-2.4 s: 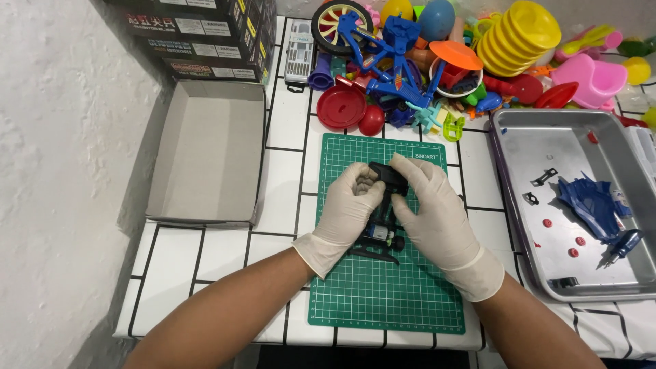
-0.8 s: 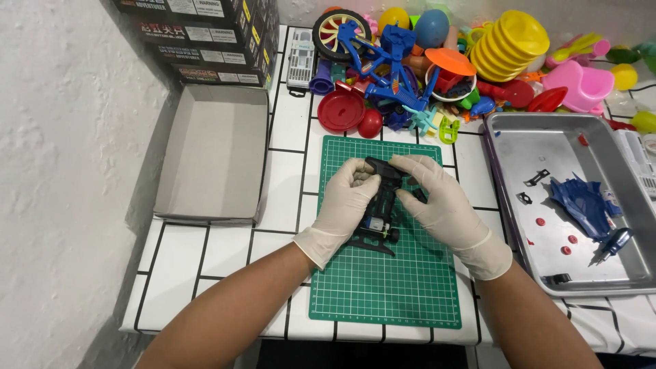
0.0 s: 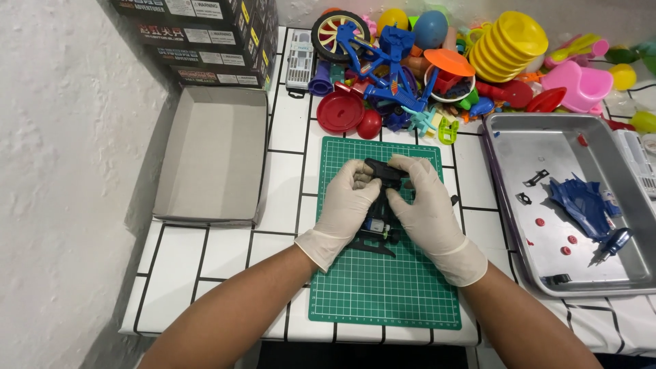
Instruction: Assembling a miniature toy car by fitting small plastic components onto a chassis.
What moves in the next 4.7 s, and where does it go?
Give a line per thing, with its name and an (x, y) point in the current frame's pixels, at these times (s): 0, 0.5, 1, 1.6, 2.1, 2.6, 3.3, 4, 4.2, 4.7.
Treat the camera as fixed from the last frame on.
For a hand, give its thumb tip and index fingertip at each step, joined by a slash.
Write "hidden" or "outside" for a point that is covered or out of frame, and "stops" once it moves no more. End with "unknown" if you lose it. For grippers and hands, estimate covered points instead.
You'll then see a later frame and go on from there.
small black plastic cover piece: (419, 199) (419, 199) (419, 199) (419, 199) (419, 199) (419, 199) (419, 199) (423, 188) (426, 166) (432, 157)
left hand: (379, 180)/(374, 173) (376, 177)/(373, 173) (376, 177)/(374, 170) (379, 178)/(375, 168) (378, 177)/(376, 167) (374, 179)/(379, 160) (369, 177)/(372, 159) (370, 178)/(373, 160) (372, 181)/(375, 162) (371, 182)/(370, 159)
right hand: (390, 193)/(390, 164) (391, 189)/(389, 164) (388, 192)/(388, 163) (392, 191)/(390, 165) (393, 191)/(389, 164) (400, 190)/(391, 163) (448, 196)/(450, 183) (430, 195)/(427, 190) (432, 172)/(433, 163) (437, 159)/(439, 160)

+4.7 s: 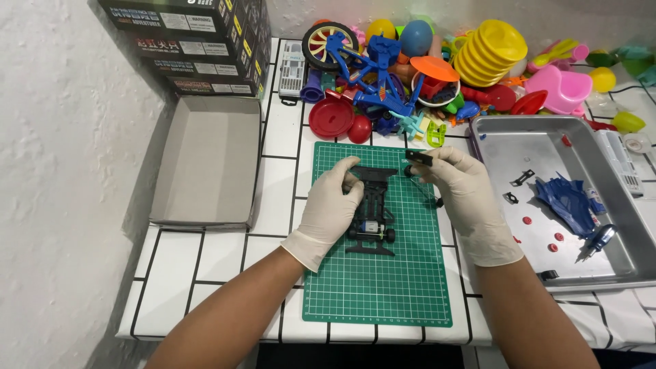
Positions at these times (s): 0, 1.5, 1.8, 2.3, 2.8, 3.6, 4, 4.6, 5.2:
small black plastic cover piece: (419, 158) (379, 175) (376, 183) (371, 186) stops
left hand: (362, 184)/(360, 162) (367, 177)/(370, 166) (366, 186)/(364, 177) (362, 190)/(363, 181) stops
right hand: (424, 160)/(426, 160) (396, 173)/(392, 157) (383, 190)/(379, 175) (384, 192)/(377, 182) (383, 192)/(375, 182) stops

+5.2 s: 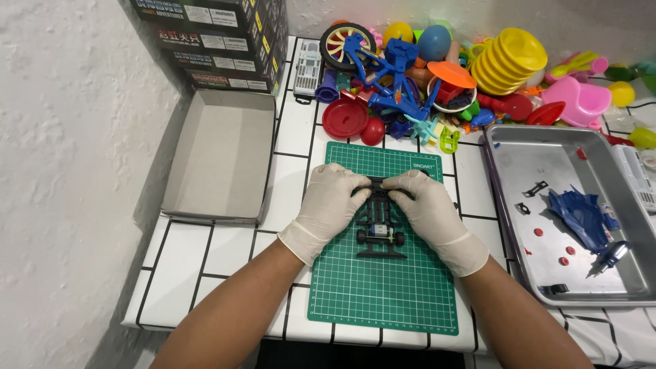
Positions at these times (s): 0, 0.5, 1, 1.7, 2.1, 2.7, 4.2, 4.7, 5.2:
black toy car chassis with motor: (379, 217) (381, 217) (383, 217) (382, 218) (381, 218) (381, 217) (382, 206) (380, 200) (381, 196)
left hand: (368, 193)/(370, 186) (367, 191)/(367, 189) (367, 192)/(365, 187) (366, 189)/(363, 191) (368, 186)/(365, 188) (368, 190)/(359, 193) (375, 173)/(371, 170) stops
right hand: (391, 194)/(382, 185) (390, 193)/(381, 185) (391, 193)/(384, 183) (392, 193)/(382, 185) (392, 193)/(382, 185) (390, 193)/(384, 183) (394, 182)/(394, 169) (393, 178)/(398, 167) (397, 178)/(403, 170)

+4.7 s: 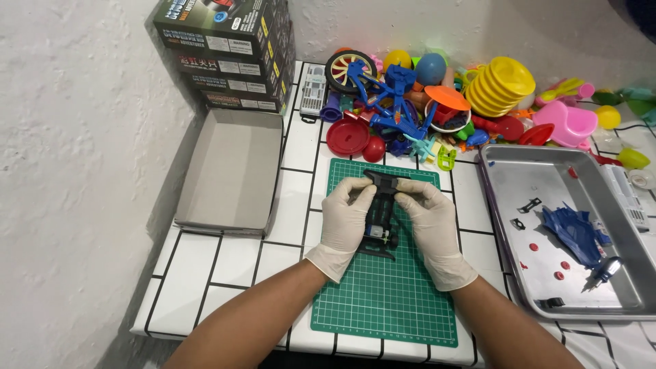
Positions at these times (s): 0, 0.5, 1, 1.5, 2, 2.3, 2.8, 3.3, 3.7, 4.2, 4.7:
left hand: (375, 186)/(372, 183) (376, 183)/(371, 181) (379, 185)/(369, 180) (379, 187)/(367, 178) (385, 190)/(378, 177) (390, 199)/(384, 185) (386, 195)/(384, 187) (383, 192)/(377, 186) (373, 184)/(376, 191) (372, 186)/(381, 184) (384, 194)/(384, 185)
right hand: (393, 194)/(398, 183) (397, 193)/(402, 185) (402, 195)/(411, 192) (403, 196)/(407, 186) (411, 197)/(414, 186) (413, 199)/(414, 190) (408, 201)/(411, 191) (404, 202)/(410, 192) (400, 198)/(397, 198) (402, 187)/(393, 192) (405, 190)/(395, 192)

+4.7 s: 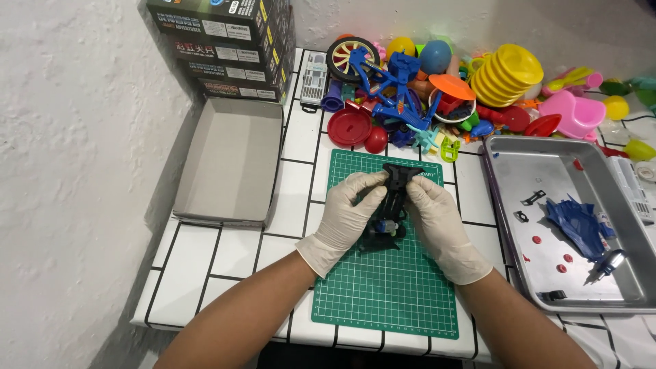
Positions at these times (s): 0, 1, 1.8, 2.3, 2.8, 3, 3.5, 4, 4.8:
black toy car chassis with motor: (391, 207) (398, 203) (393, 200) (391, 200) (396, 201) (398, 202) (393, 204) (387, 213) (383, 221)
left hand: (387, 186)/(386, 177) (390, 197)/(393, 182) (382, 187)/(393, 181) (376, 186)/(392, 184) (381, 191)/(394, 176) (386, 193)/(397, 180) (385, 188)/(384, 180) (384, 185)/(380, 184) (391, 191)/(382, 193)
right hand: (408, 182)/(398, 184) (406, 202)/(409, 185) (393, 204)/(400, 186) (387, 202)/(396, 185) (396, 202)/(404, 187) (401, 203)/(407, 190) (406, 197)/(409, 188) (403, 186)/(401, 181) (394, 206)/(388, 177)

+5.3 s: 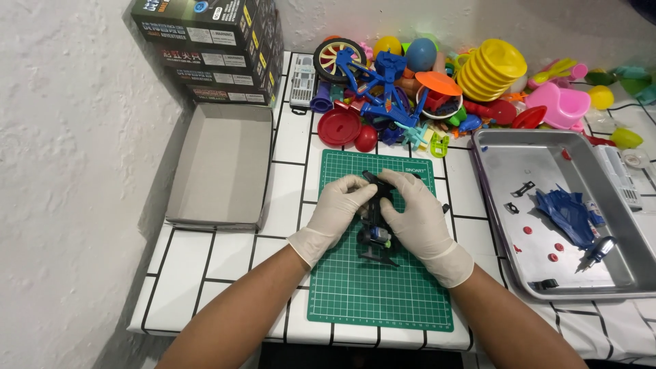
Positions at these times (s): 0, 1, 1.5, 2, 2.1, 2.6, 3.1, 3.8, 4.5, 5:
right hand: (384, 202)/(378, 177) (378, 201)/(379, 177) (386, 202)/(377, 177) (396, 191)/(391, 159) (399, 187)/(395, 158) (398, 183)/(405, 152) (393, 187)/(386, 170) (384, 193)/(384, 166) stops

